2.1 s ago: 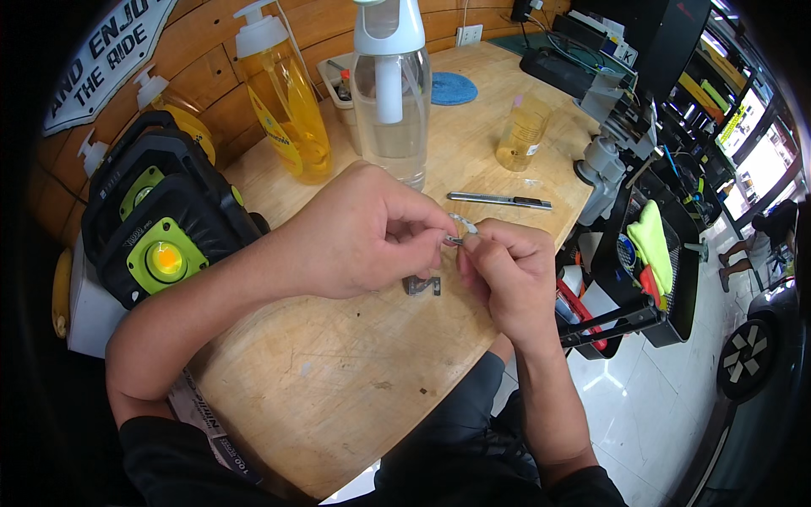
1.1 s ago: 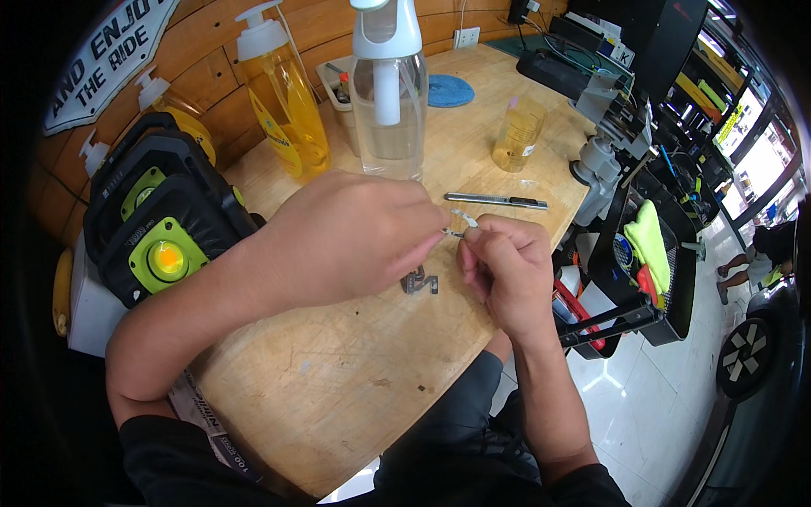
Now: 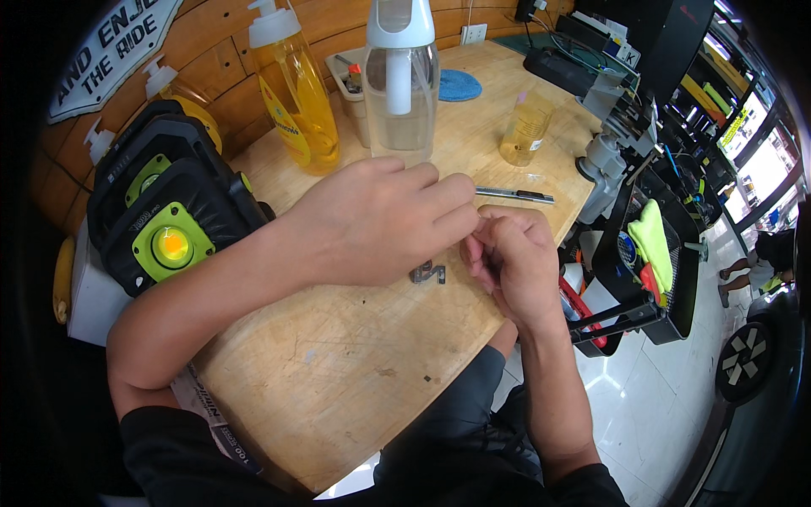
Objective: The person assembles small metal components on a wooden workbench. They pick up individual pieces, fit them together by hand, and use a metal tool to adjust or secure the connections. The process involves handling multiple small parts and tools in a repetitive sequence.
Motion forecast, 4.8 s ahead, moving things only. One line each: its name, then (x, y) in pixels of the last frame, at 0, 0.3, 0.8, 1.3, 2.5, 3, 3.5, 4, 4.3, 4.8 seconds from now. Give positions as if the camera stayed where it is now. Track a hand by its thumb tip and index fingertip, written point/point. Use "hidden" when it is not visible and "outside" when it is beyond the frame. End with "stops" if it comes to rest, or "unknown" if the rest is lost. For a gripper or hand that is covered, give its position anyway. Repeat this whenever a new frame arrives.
left hand: (428, 235)/(440, 220) (428, 234)/(437, 219) (434, 195)/(423, 186) (449, 202)/(431, 220) (458, 209)/(448, 235) (461, 205)/(446, 235) (473, 221)/(464, 229) (460, 200)/(453, 222) (460, 194)/(461, 212) (454, 198)/(457, 192)
right hand: (480, 221)/(475, 258) (476, 226)/(471, 264) (477, 220)/(469, 257) (483, 210)/(463, 234) (472, 227)/(472, 237) (477, 207)/(465, 230) (485, 197)/(462, 216) (472, 209)/(461, 246) (477, 198)/(459, 227) (477, 197)/(454, 222)

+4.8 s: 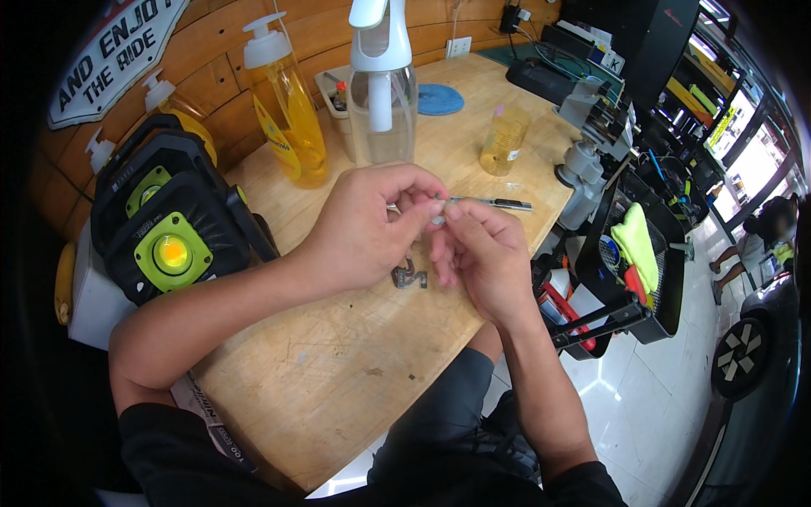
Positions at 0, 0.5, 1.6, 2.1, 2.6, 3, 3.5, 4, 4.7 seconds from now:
left hand: (435, 208)/(438, 202) (436, 194)/(435, 209) (431, 201)/(419, 212) (424, 180)/(405, 206) (436, 205)/(418, 219) (429, 203)/(418, 212) (426, 208)/(415, 223) (433, 215)/(421, 220) (437, 215)/(427, 228)
right hand: (456, 206)/(435, 230) (453, 211)/(434, 239) (433, 222)/(428, 249) (454, 215)/(447, 245) (441, 219)/(431, 249) (453, 214)/(441, 241) (446, 222)/(440, 248) stops

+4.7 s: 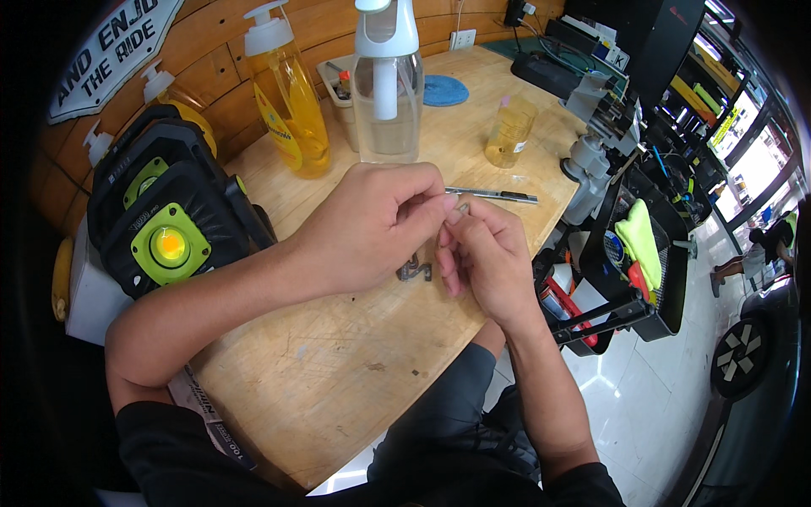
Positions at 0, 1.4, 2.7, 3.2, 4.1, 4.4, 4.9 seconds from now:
small U-shaped chrome piece: hidden (446, 207) (492, 173) (443, 159) stops
small angular gray metal piece: hidden hidden (407, 220) (407, 212) (411, 209) (420, 209) (453, 213)
left hand: (442, 206)/(432, 219) (445, 200)/(455, 197) (384, 243)/(391, 217) (389, 228)/(387, 220) (399, 203)/(425, 180) (401, 203)/(429, 179) (393, 208)/(397, 208)
right hand: (452, 214)/(446, 241) (452, 212)/(449, 246) (501, 176)/(503, 180) (458, 194)/(453, 175) (421, 217)/(421, 212) (439, 220)/(434, 216) (471, 218)/(466, 214)

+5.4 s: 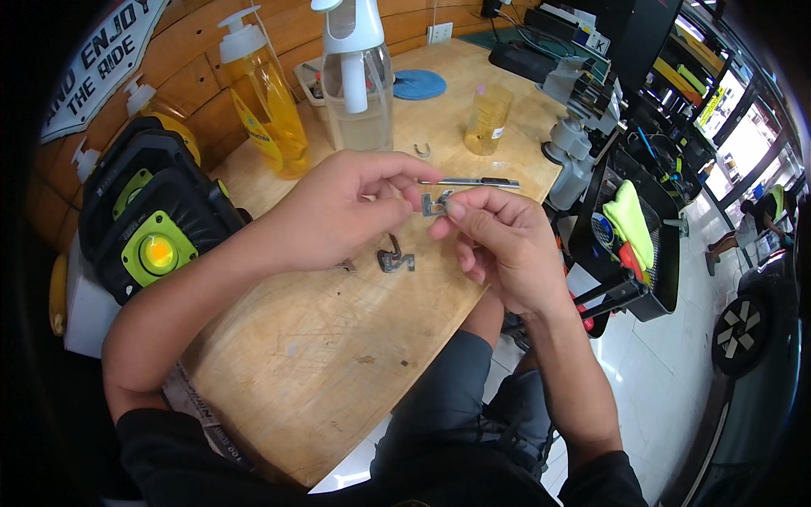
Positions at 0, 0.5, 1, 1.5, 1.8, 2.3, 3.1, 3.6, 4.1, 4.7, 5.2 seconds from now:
small angular gray metal piece: (435, 204) (440, 205) (444, 214) (446, 224) (447, 222) (443, 224) (447, 233) (443, 235) (446, 234) (448, 238) (458, 236)
left hand: (411, 212)/(428, 191) (434, 240)/(455, 186) (437, 252)/(453, 198) (441, 261)/(457, 203) (430, 257)/(455, 201) (431, 248)/(449, 203) (432, 262)/(450, 219) (426, 259)/(446, 220) (439, 264)/(460, 198) (438, 256)/(462, 208) (441, 251)/(470, 207)
right hand: (456, 205)/(443, 211) (457, 216)/(452, 203) (455, 235)/(464, 217) (458, 237)/(461, 232) (462, 236)/(466, 234) (460, 239)/(462, 224) (466, 250)/(465, 238) (462, 248)/(472, 247) (461, 256)/(470, 245) (474, 258)/(471, 251) (477, 248)/(479, 239)

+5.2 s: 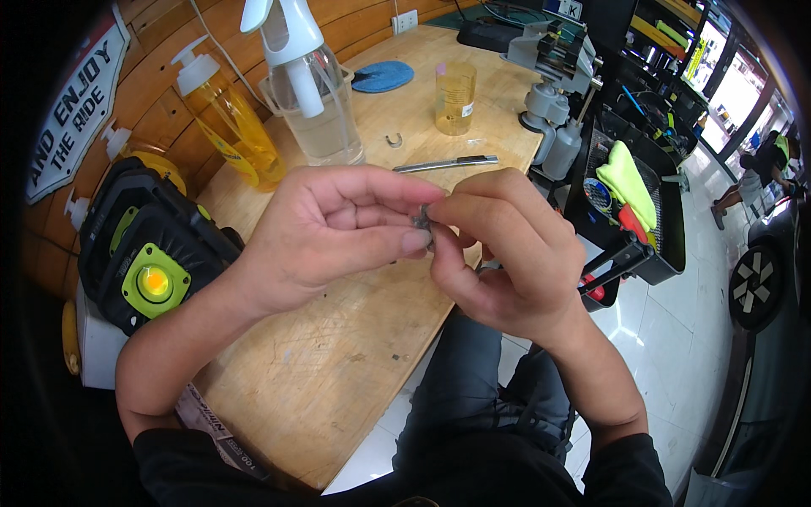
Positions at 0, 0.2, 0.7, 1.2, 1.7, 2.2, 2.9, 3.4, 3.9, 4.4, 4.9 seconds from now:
small angular gray metal piece: (422, 222) (421, 217) (422, 216) (423, 215) (419, 209) (428, 213) (422, 208) (432, 202) (418, 206) (399, 170) (398, 180)
left hand: (407, 240)/(433, 190) (405, 235)/(429, 196) (406, 218)/(433, 179) (403, 216)/(431, 183) (406, 225)/(431, 186) (422, 265)/(442, 179) (422, 231)/(440, 180) (423, 227)/(443, 183) (401, 206)/(382, 230) (386, 163)/(395, 197) (383, 166)/(403, 200)
right hand: (447, 230)/(441, 221) (451, 229)/(439, 215) (444, 223)/(449, 208) (444, 223)/(452, 204) (441, 217)/(439, 203) (445, 214)/(448, 198) (432, 218)/(441, 206) (438, 203)/(434, 205) (419, 227)/(420, 219) (420, 227)/(413, 216) (454, 199)/(438, 199)

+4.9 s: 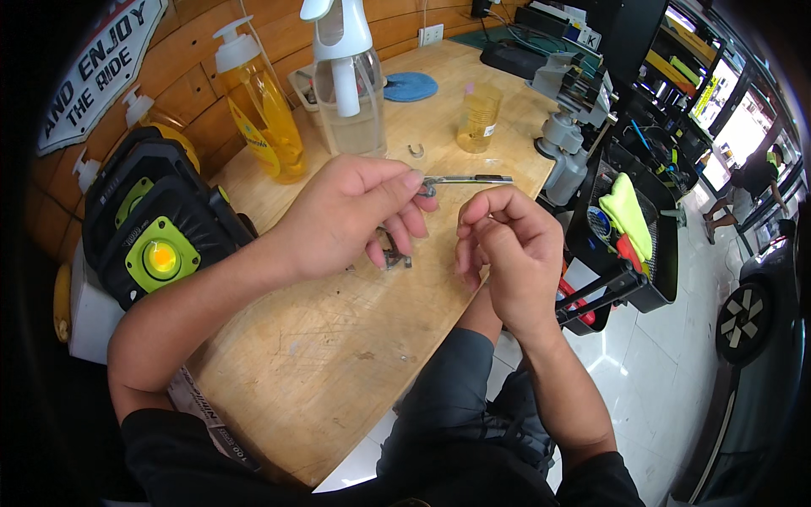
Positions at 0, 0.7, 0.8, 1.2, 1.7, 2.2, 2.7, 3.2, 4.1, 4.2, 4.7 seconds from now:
small angular gray metal piece: (426, 189) (431, 189) (429, 189) (428, 192) (430, 192) (431, 193) (433, 194) (447, 204) (438, 191) stops
left hand: (416, 174)/(426, 208) (418, 177)/(430, 208) (418, 177)/(430, 208) (420, 181)/(429, 210) (420, 182)/(430, 211) (422, 185)/(432, 212) (424, 185)/(433, 215) (432, 204)/(432, 219) (419, 187)/(419, 186) (420, 184)/(418, 185) (424, 189)/(432, 191)
right hand: (477, 213)/(462, 211) (455, 210)/(444, 212) (452, 213)/(444, 213) (452, 224)/(450, 226) (450, 218)/(436, 218) (474, 223)/(447, 232) (459, 223)/(455, 226) (423, 230)/(447, 235) (408, 217)/(433, 226) (407, 217)/(432, 226) (401, 221)/(426, 230)

